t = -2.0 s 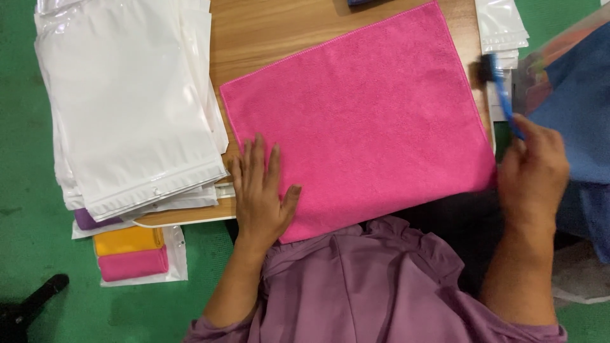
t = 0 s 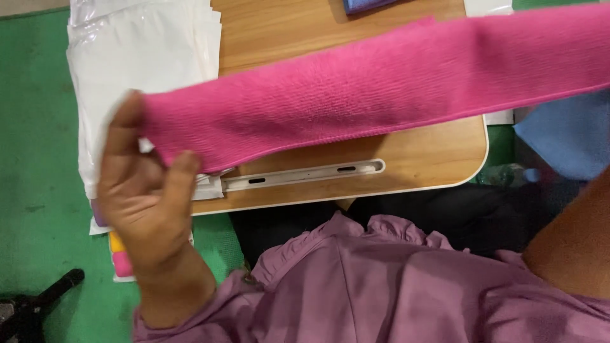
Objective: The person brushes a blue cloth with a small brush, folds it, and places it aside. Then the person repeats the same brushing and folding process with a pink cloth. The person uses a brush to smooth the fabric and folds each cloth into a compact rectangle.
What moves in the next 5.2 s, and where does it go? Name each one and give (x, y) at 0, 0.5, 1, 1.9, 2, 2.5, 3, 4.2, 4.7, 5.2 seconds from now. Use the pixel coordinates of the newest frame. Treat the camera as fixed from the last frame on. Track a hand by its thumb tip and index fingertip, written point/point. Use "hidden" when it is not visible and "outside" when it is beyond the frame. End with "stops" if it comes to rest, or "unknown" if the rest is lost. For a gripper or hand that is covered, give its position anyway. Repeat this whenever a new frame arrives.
pink microfiber cloth: (357, 91) (327, 65) (353, 86) (350, 113) (350, 112) (351, 108) (358, 112) (374, 110) (370, 111) (377, 107)
small blue brush with black bristles: hidden hidden hidden (470, 126) (449, 135) (429, 143) outside (337, 115) (460, 73) (334, 135)
left hand: (195, 153)/(132, 102) outside (218, 62)/(209, 7) (245, 130)/(246, 112) (269, 122)/(265, 93) (303, 111)/(286, 79) (312, 103)/(289, 73) (297, 130)/(279, 99) (295, 131)/(280, 101) (290, 133)/(276, 97)

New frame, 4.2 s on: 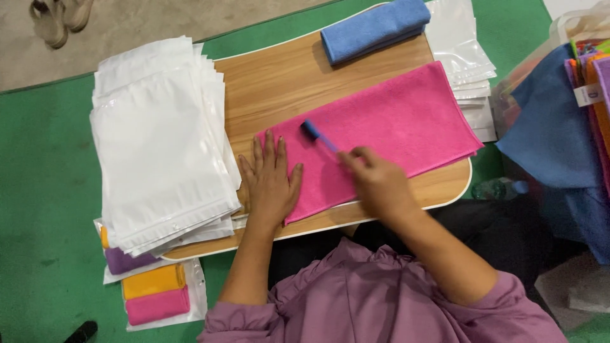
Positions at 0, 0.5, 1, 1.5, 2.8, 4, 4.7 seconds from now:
small blue brush with black bristles: (334, 149) (437, 103) (333, 166) (396, 148) (451, 165) (436, 37) (453, 28)
left hand: (299, 165)/(281, 139) (297, 166)/(282, 140) (293, 167)/(278, 138) (298, 177)/(284, 147) (298, 186)/(283, 157) (265, 145)/(268, 118) (261, 135)/(270, 129)
right hand: (358, 171)/(340, 154) (448, 129)/(438, 114) (361, 188)/(342, 171) (418, 183)/(409, 161) (467, 203)/(457, 183) (436, 69)/(435, 61) (459, 65)/(456, 60)

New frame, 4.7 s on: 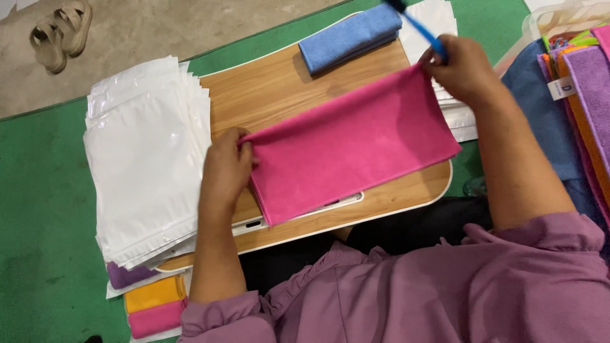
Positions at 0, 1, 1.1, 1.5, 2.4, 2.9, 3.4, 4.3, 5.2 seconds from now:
pink microfiber cloth: (351, 145) (343, 137) (345, 137) stops
small blue brush with black bristles: (424, 31) (396, 122) (350, 150) (390, 121) (419, 102) (422, 134) (365, 195) (450, 134) (351, 143)
left hand: (242, 145)/(251, 139) (271, 193)/(265, 179) (277, 182)/(265, 164) (286, 181)/(264, 158) (286, 182)/(263, 155) (287, 182)/(266, 157) stops
right hand: (433, 66)/(430, 62) (415, 152)/(404, 137) (377, 174)/(361, 155) (414, 145)/(401, 130) (432, 140)/(423, 113) (443, 163)/(431, 148) (400, 215)/(386, 207) (468, 166)/(459, 153) (381, 167)/(367, 154)

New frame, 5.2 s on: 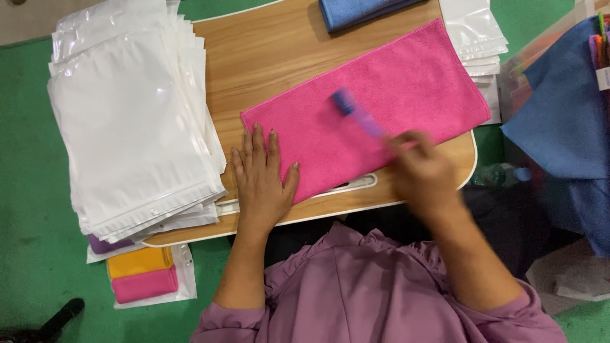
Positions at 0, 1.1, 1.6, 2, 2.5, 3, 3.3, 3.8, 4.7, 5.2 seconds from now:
pink microfiber cloth: (365, 112) (362, 119) (343, 130) (327, 144) (328, 143) (330, 159) (338, 132) (343, 128) (342, 126) (333, 129)
small blue brush with black bristles: (372, 126) (506, 100) (493, 80) (438, 86) (427, 94) stops
left hand: (296, 166)/(274, 132) (300, 166)/(283, 132) (310, 174)/(286, 140) (302, 215)/(277, 183) (308, 176)/(305, 145) (274, 189)/(300, 178) (292, 173)/(281, 125) (297, 163)/(301, 132) (301, 150)/(297, 121) (297, 158)/(287, 126)
right hand: (401, 155)/(389, 139) (505, 128)/(511, 111) (501, 117)/(498, 89) (441, 111)/(445, 92) (310, 232)/(285, 221) (360, 215)/(331, 214) (380, 163)/(385, 126) (383, 171)/(387, 139) (378, 156)/(379, 130) (333, 178)/(340, 136)

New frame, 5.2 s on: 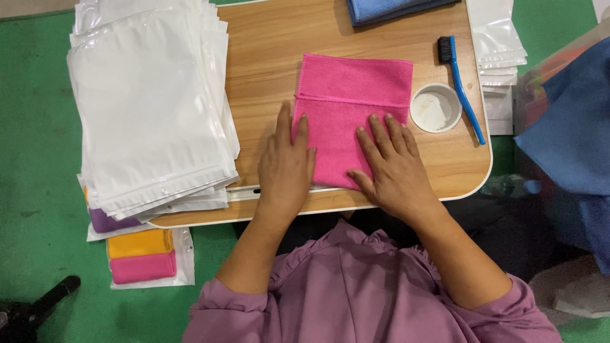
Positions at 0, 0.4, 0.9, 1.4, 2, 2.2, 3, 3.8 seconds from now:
pink microfiber cloth: (353, 122) (355, 124) (354, 123) (349, 148) (351, 151) (353, 151) (358, 131) (359, 129)
left hand: (314, 149)/(307, 115) (351, 148)/(343, 114) (350, 148)/(342, 113) (290, 112)/(277, 84) (313, 126)/(310, 123) (312, 126)/(307, 111) (321, 100)/(314, 87) (308, 139)/(304, 103)
right hand: (348, 172)/(359, 130) (368, 150)/(375, 121) (391, 91)/(396, 72) (388, 135)/(387, 131) (396, 155)/(390, 148) (397, 146)/(398, 141) (419, 111)/(427, 107) (399, 175)/(406, 137)

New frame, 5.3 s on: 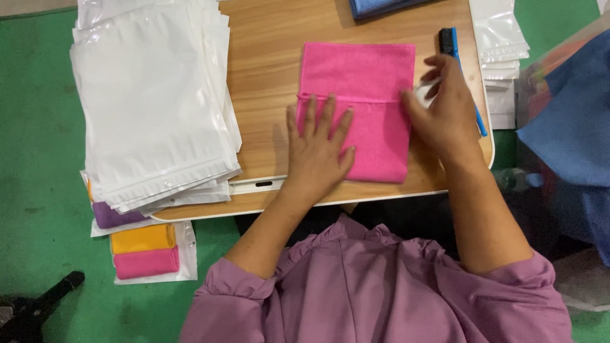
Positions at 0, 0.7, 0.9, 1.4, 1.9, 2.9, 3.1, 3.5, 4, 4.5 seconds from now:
pink microfiber cloth: (356, 112) (354, 131) (351, 137) (352, 136) (352, 124) (347, 130) (348, 129) (351, 125) (404, 96) (412, 66)
left hand: (356, 149)/(354, 110) (306, 118)/(290, 92) (291, 108)/(285, 88) (306, 121)/(304, 83) (296, 101)/(307, 92) (295, 121)/(294, 105) (300, 123)/(290, 103) (333, 119)/(327, 81) (363, 141)/(362, 89) (356, 75)/(355, 45)
right hand: (404, 89)/(426, 64) (396, 118)/(387, 112) (396, 135)/(392, 133) (405, 133)/(399, 132) (401, 113)/(406, 103) (396, 155)/(388, 143) (392, 154)/(389, 144) (362, 153)/(367, 85) (424, 73)/(442, 51) (467, 73)/(484, 59)

